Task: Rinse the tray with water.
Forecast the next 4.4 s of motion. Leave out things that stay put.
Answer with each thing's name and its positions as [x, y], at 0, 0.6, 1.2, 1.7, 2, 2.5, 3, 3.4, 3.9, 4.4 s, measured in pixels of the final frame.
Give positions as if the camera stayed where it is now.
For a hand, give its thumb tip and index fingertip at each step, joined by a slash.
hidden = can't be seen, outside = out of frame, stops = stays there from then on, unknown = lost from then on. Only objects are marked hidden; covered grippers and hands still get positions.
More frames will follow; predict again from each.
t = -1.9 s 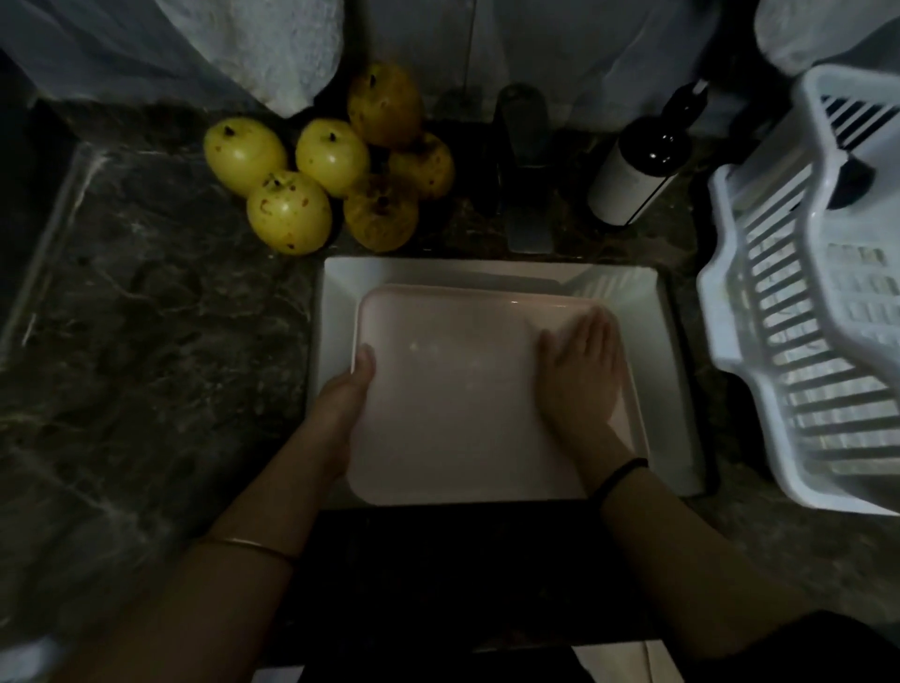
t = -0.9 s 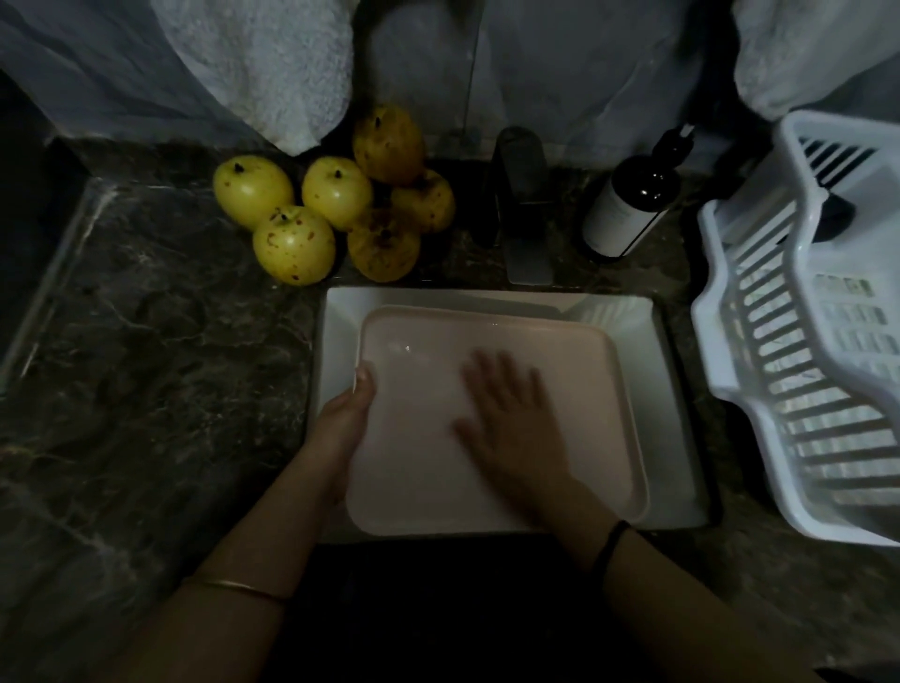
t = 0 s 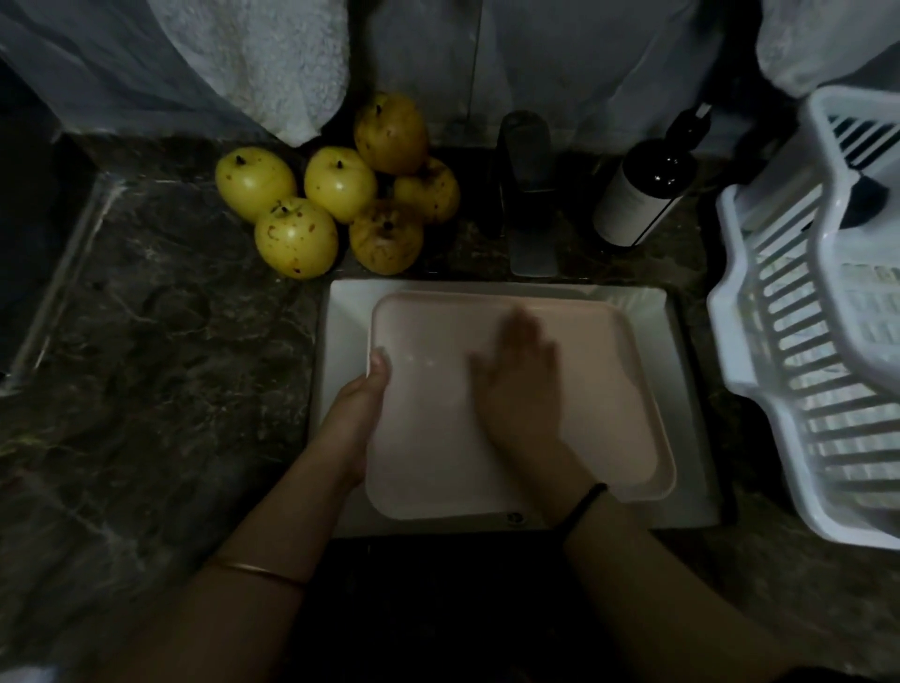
pink rectangular tray: [513, 400] [502, 407] [482, 408] [472, 387] [485, 386] [476, 406] [528, 431] [559, 449] [514, 441] [483, 407]
left hand: [379, 344]/[409, 367] [373, 360]/[402, 382] [364, 347]/[387, 372] [360, 334]/[382, 356] [362, 339]/[387, 368] [350, 358]/[380, 384] [389, 357]/[414, 390] [413, 363]/[443, 395] [391, 350]/[388, 403] [353, 350]/[359, 404]
right hand: [480, 349]/[522, 315] [469, 353]/[501, 313] [561, 374]/[591, 340] [525, 555]/[538, 520] [398, 496]/[395, 480] [473, 364]/[475, 315] [478, 305]/[506, 315] [440, 305]/[435, 291] [454, 311]/[465, 314] [605, 343]/[602, 353]

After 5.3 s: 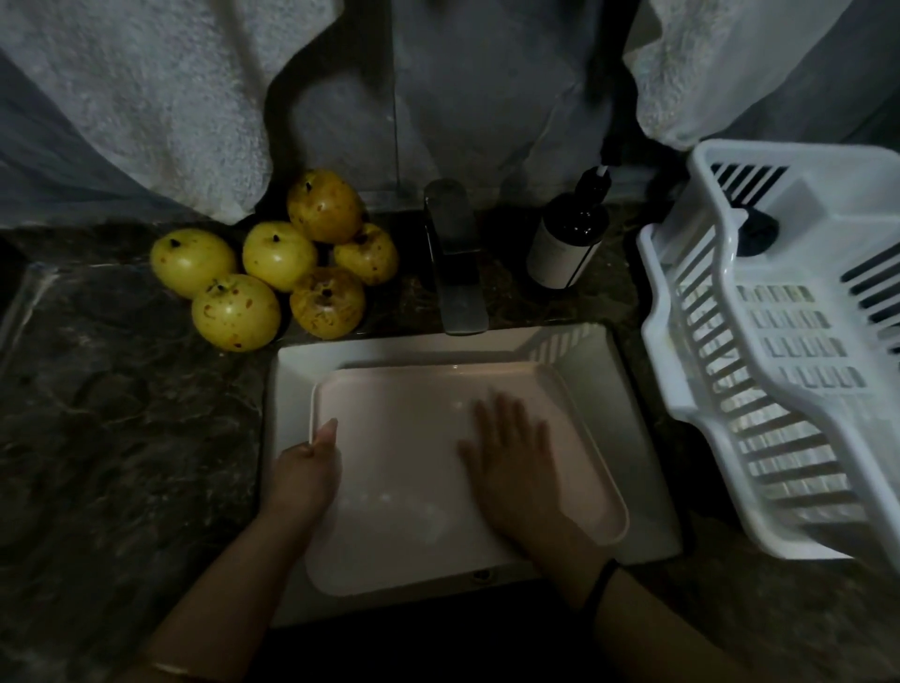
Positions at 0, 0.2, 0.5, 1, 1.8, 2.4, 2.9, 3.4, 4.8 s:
pink rectangular tray: [453, 468] [464, 471] [442, 474] [449, 435] [452, 436] [446, 436] [441, 444] [431, 441] [426, 429]
left hand: [331, 418]/[340, 457] [336, 410]/[356, 452] [318, 410]/[337, 438] [304, 407]/[324, 433] [315, 389]/[337, 421] [311, 388]/[334, 426] [314, 399]/[338, 425] [304, 394]/[331, 425] [295, 415]/[323, 452]
right hand: [462, 433]/[479, 394] [370, 503]/[365, 445] [476, 416]/[511, 376] [453, 197]/[473, 191] [430, 200]/[457, 173] [422, 200]/[440, 192] [493, 368]/[512, 344] [449, 368]/[494, 336] [462, 388]/[497, 351]

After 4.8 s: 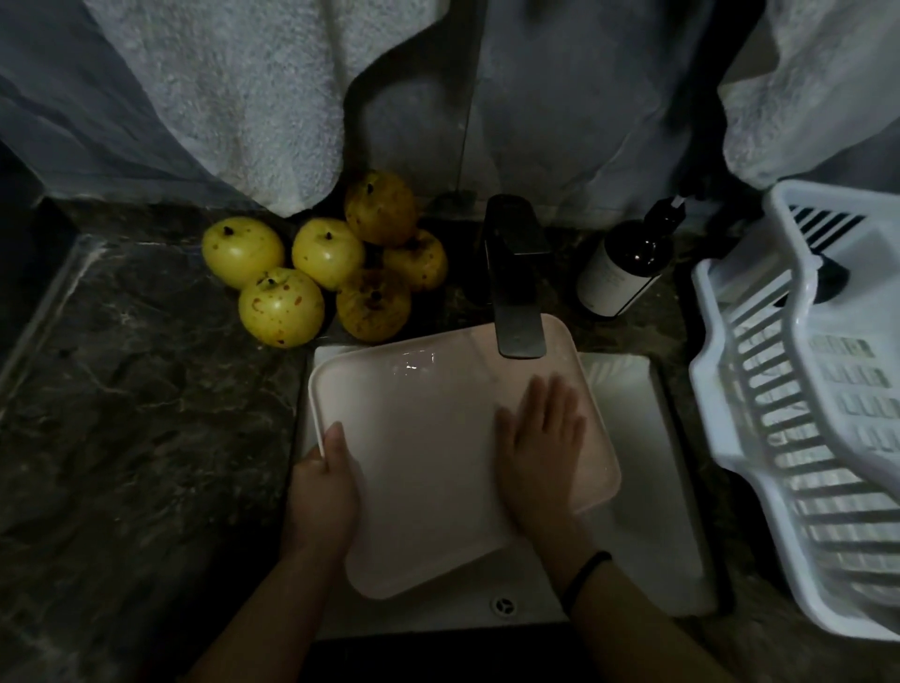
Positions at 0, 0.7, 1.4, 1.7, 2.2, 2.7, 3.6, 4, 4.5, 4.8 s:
pink rectangular tray: [461, 448] [468, 451] [470, 446] [472, 436] [476, 434] [472, 435] [468, 446] stops
left hand: [331, 420]/[353, 459] [333, 430]/[358, 470] [334, 426]/[360, 457] [325, 419]/[366, 444] [345, 411]/[381, 453] [337, 423]/[368, 450] [393, 433]/[373, 472] [332, 424]/[365, 465] [349, 415]/[363, 464] [333, 414]/[356, 459]
right hand: [504, 410]/[540, 375] [492, 378]/[527, 340] [484, 369]/[513, 330] [365, 411]/[364, 387] [384, 517]/[358, 447] [433, 390]/[452, 347] [477, 406]/[493, 360] [363, 477]/[353, 423] [443, 401]/[459, 351] [473, 393]/[493, 356]

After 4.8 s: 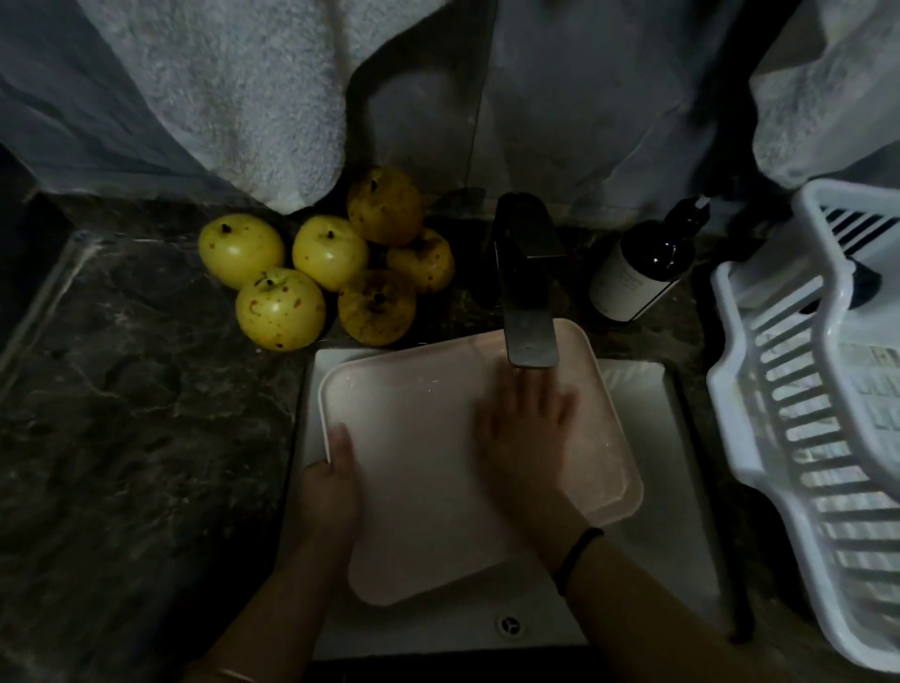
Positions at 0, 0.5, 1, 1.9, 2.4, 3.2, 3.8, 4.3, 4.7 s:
right hand: [479, 401]/[500, 361] [383, 574]/[387, 460] [519, 525]/[524, 413] [626, 478]/[618, 491] [570, 453]/[579, 410] [522, 377]/[537, 340] [520, 398]/[529, 366] [393, 429]/[386, 391] [441, 458]/[435, 412]

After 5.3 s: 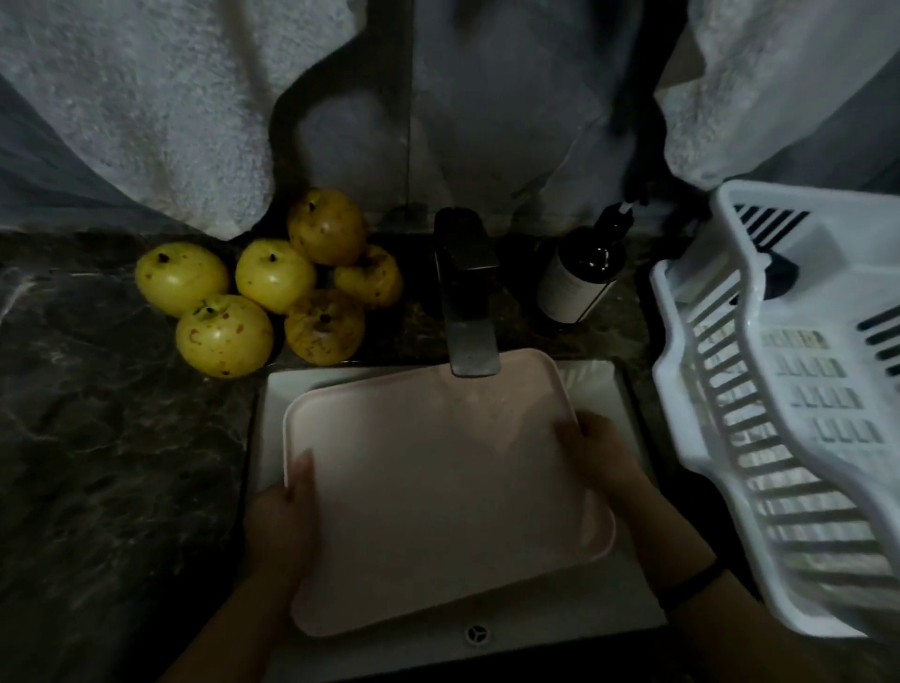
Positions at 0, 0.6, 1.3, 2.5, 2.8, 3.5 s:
pink rectangular tray: [440, 486] [451, 465] [430, 470] [420, 492] [410, 505] [400, 487]
left hand: [301, 451]/[318, 501] [395, 494]/[362, 472] [460, 473]/[457, 419] [305, 472]/[322, 483] [294, 482]/[316, 495] [285, 447]/[303, 445]
right hand: [554, 413]/[547, 423] [580, 407]/[576, 438] [569, 415]/[554, 440] [544, 429]/[544, 436] [497, 431]/[516, 405] [489, 312]/[488, 231]

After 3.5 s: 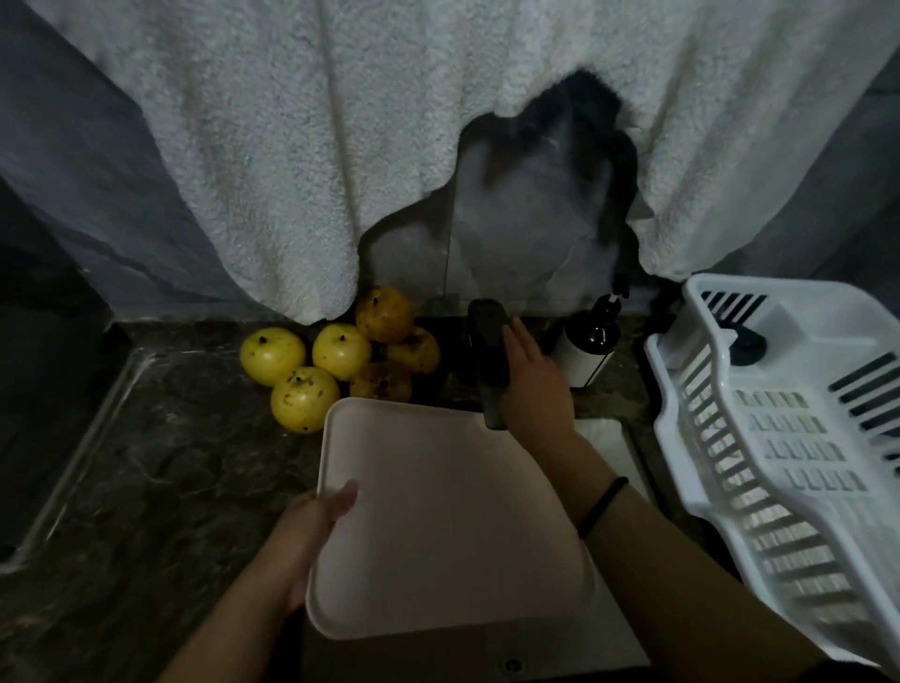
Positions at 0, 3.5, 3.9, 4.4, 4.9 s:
pink rectangular tray: [447, 518] [476, 417] [474, 422] [484, 429] [518, 443]
dark faucet lever: [489, 324] [521, 322] [521, 322] [521, 322] hidden
left hand: [360, 483]/[371, 484] [362, 433]/[344, 419] [338, 450]/[341, 416] [354, 431]/[369, 435] [380, 384]/[404, 402]
right hand: [512, 378]/[509, 317] [634, 404]/[628, 420] [630, 408]/[628, 429] [640, 382]/[653, 384] [709, 315]/[695, 322]

